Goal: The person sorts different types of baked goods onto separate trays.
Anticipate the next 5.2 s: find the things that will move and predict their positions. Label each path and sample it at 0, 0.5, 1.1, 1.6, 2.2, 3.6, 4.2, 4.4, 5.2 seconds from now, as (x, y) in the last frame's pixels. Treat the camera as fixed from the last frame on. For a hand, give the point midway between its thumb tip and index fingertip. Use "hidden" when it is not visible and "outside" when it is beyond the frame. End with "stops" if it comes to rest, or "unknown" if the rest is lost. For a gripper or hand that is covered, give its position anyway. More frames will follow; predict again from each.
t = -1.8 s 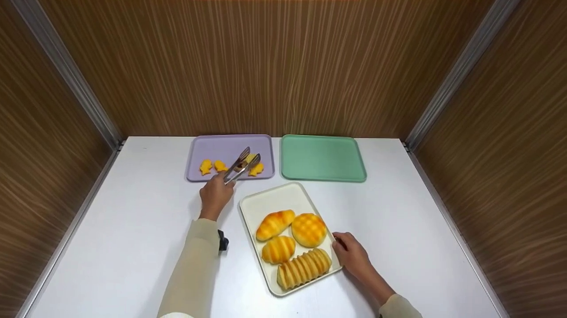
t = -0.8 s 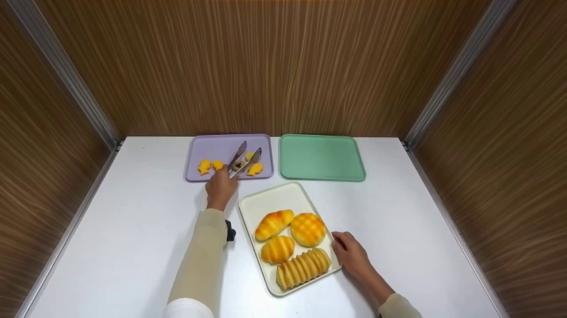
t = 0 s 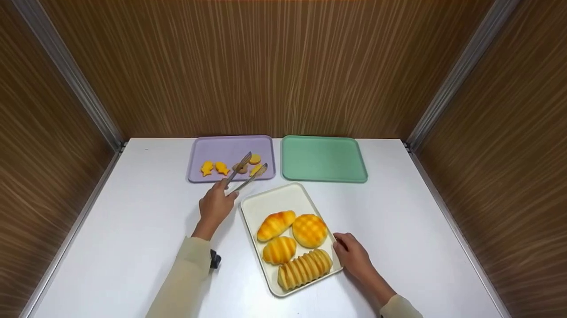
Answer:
metal tongs: (243, 174) (251, 200) (254, 231) (251, 240) (251, 239) (254, 201) (269, 182) (275, 178) (284, 172)
tapered croissant: (276, 225) (276, 225) (276, 225) (276, 225) (276, 225) (277, 185) (289, 169) (294, 166) (300, 165)
left hand: (238, 183) (245, 209) (245, 240) (243, 246) (244, 246) (247, 209) (265, 190) (270, 184) (279, 178)

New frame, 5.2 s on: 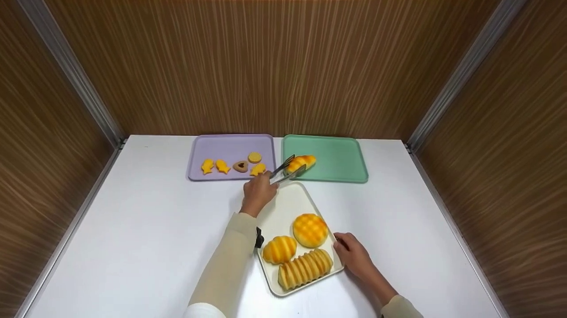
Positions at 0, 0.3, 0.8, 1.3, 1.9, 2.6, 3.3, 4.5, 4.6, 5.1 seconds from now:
metal tongs: (285, 171) (285, 171) (285, 175) (287, 202) (285, 221) (283, 227) stops
left hand: (280, 177) (279, 177) (279, 183) (280, 204) (276, 225) stops

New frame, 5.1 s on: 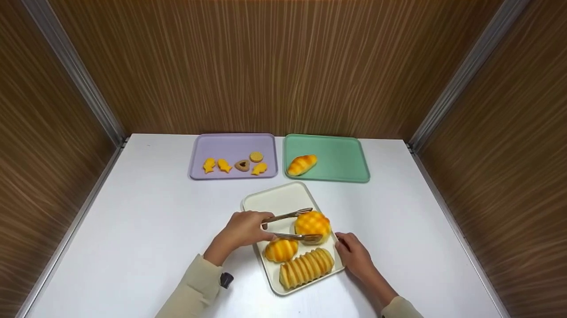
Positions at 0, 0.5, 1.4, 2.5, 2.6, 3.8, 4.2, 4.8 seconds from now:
metal tongs: (287, 227) (287, 221) (299, 189) (315, 172) (316, 172) (317, 170) (316, 170) (309, 186)
round crosshatched bun: (313, 227) (313, 217) (321, 184) (330, 166) stops
left hand: (280, 228) (279, 223) (293, 194) (311, 177) (312, 176) (314, 175) (310, 178) (303, 191)

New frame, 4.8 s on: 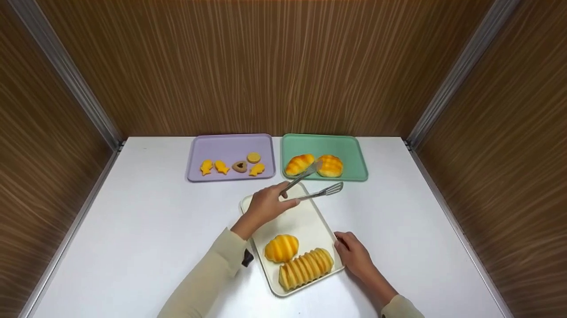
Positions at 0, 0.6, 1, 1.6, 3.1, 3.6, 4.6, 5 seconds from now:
metal tongs: (307, 186) (288, 209) (275, 225) (267, 247) (256, 258) (255, 255) (270, 223) (284, 210)
small oval striped roll: (282, 248) (282, 248) (282, 248) (282, 248) (281, 248) (282, 242) (295, 211) (308, 198)
left hand: (300, 191) (280, 216) (267, 233) (256, 252) (245, 269) (245, 265) (262, 231) (277, 220)

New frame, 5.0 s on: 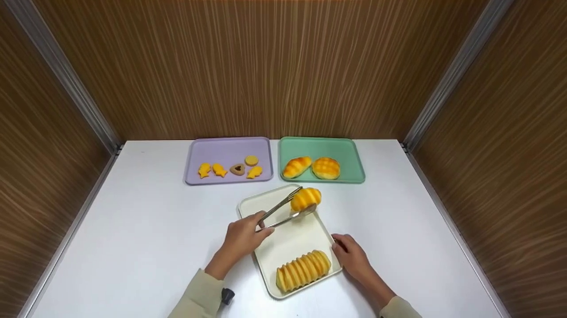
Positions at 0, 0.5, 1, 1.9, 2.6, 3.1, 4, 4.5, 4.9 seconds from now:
metal tongs: (282, 212) (304, 195) (320, 182) (335, 176) (343, 174) (343, 176) (308, 213) (286, 246) (278, 270)
small oval striped roll: (306, 200) (326, 184) (337, 174) (350, 168) stops
left hand: (275, 222) (298, 204) (314, 192) (331, 183) (339, 182) (336, 183) (298, 222) (275, 255) (268, 276)

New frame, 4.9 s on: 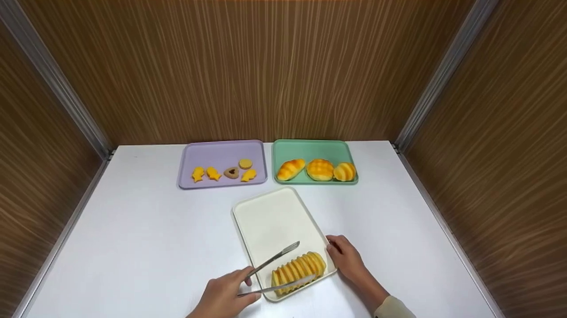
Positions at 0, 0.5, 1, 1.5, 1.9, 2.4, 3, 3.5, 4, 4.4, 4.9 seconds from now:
metal tongs: (273, 272) (263, 280) (263, 279) (264, 278) (266, 277) (265, 260) (264, 219) (272, 191) (281, 173) (281, 163) (282, 156)
long ridged bread loaf: (299, 273) (299, 273) (298, 266) (300, 266) (301, 265) (303, 245) (297, 202) (299, 175) (305, 159) (301, 152) (300, 146)
left hand: (263, 279) (253, 287) (254, 285) (256, 285) (258, 285) (259, 267) (259, 226) (267, 198) (275, 181) (277, 170) (280, 163)

